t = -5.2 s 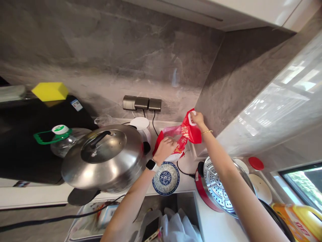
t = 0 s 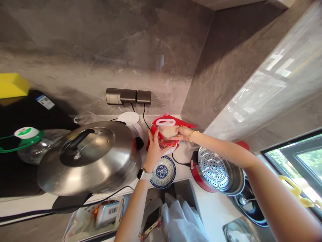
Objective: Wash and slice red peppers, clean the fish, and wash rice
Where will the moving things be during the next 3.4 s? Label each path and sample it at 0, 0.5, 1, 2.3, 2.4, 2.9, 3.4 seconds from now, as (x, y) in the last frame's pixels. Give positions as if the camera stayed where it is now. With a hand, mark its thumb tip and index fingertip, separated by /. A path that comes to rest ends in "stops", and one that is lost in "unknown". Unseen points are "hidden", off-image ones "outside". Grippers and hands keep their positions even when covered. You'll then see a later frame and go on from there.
small pale green bowl: hidden (170, 126) (180, 132) (165, 166) (165, 165) (167, 168) (190, 146)
left hand: (171, 146)/(158, 128) (169, 140)/(154, 124) (170, 141)/(155, 125) (165, 139)/(158, 128) (165, 139)/(158, 128) (164, 139)/(156, 127) (168, 144)/(157, 127)

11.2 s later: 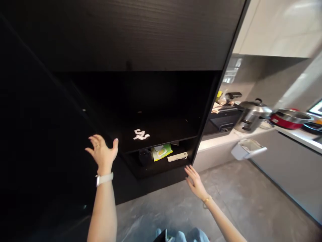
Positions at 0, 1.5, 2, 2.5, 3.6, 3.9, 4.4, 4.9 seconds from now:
blue and white patterned bowl: hidden (271, 117) (291, 122) (314, 128) outside outside outside outside
left hand: (118, 140)/(95, 136) (273, 125)/(270, 125) unknown
right hand: (185, 176)/(183, 167) (298, 144)/(292, 144) outside/(315, 135) outside outside outside outside unknown

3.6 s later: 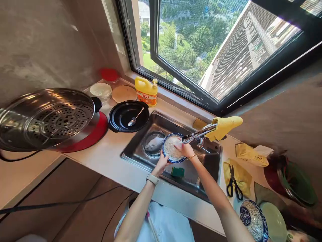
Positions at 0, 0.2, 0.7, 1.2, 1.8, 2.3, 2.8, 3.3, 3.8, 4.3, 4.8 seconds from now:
blue and white patterned bowl: (175, 148) (175, 147) (175, 146) (172, 147) (172, 149) (172, 150) (168, 152) (162, 155) (160, 158) (160, 159) (162, 161)
left hand: (170, 156)/(166, 149) (171, 155)/(167, 148) (170, 154)/(167, 147) (167, 156)/(164, 149) (167, 157)/(163, 151) (167, 157)/(163, 152) (163, 162)/(159, 155) (159, 166)/(155, 158) (155, 168)/(151, 162) (156, 170)/(151, 163) (157, 172)/(152, 166)
right hand: (175, 145)/(176, 141) (175, 148)/(171, 145) (171, 149)/(168, 148) unknown

